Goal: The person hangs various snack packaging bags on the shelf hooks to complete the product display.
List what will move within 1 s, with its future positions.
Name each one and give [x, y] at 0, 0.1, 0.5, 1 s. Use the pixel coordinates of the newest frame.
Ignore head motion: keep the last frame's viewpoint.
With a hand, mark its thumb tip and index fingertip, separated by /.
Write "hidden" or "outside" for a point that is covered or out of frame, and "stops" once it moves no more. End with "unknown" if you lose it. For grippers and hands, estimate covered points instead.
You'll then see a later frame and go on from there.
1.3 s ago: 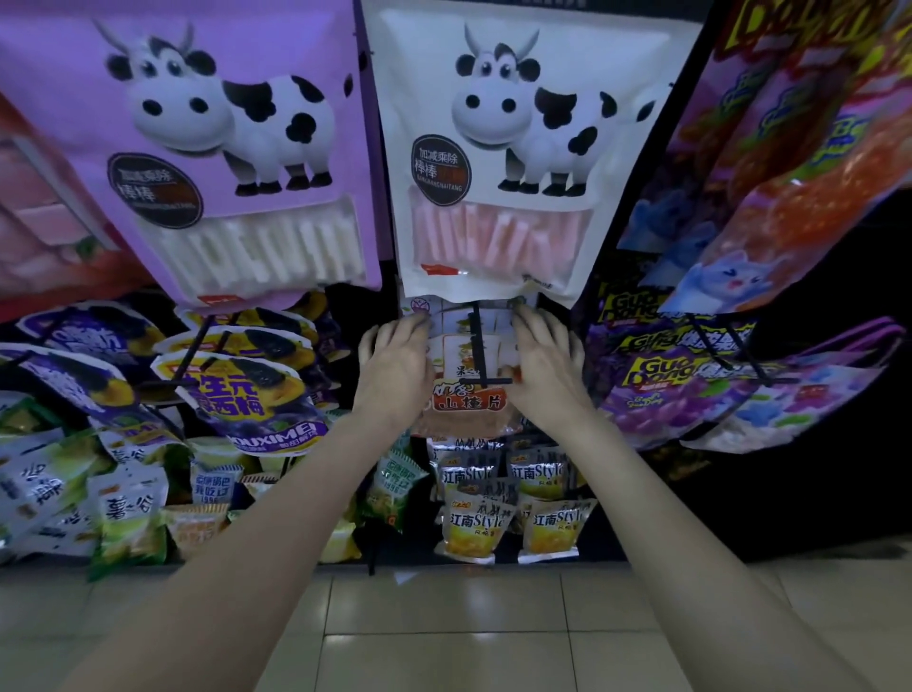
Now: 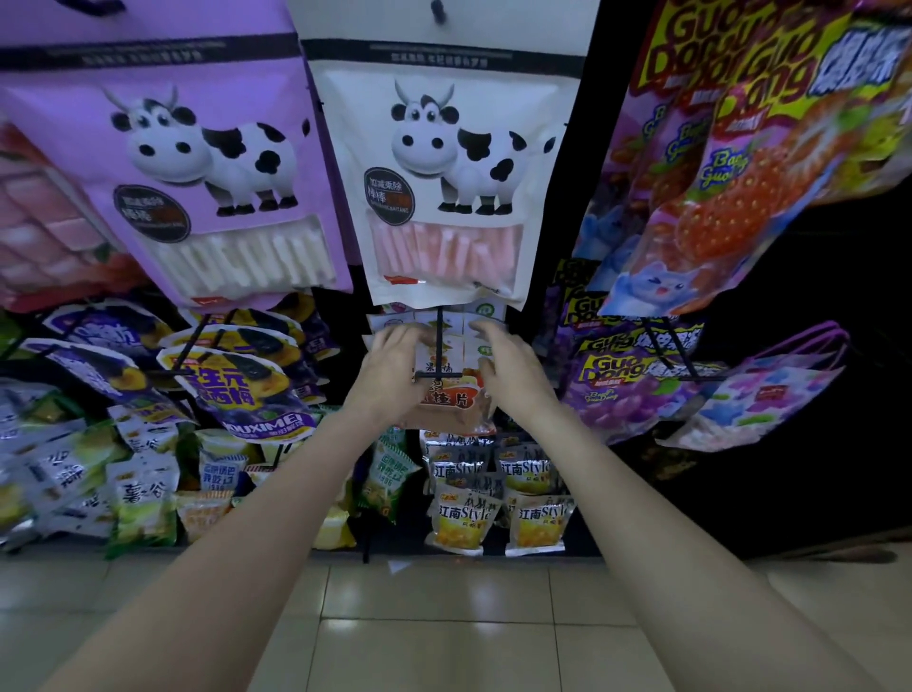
left hand: [422, 378]/[430, 339] [416, 376]/[428, 337] [416, 366]/[412, 318] [403, 370]/[408, 327]
right hand: [485, 354]/[468, 324] [492, 348]/[470, 335] [459, 355]/[469, 325] [458, 352]/[469, 324]

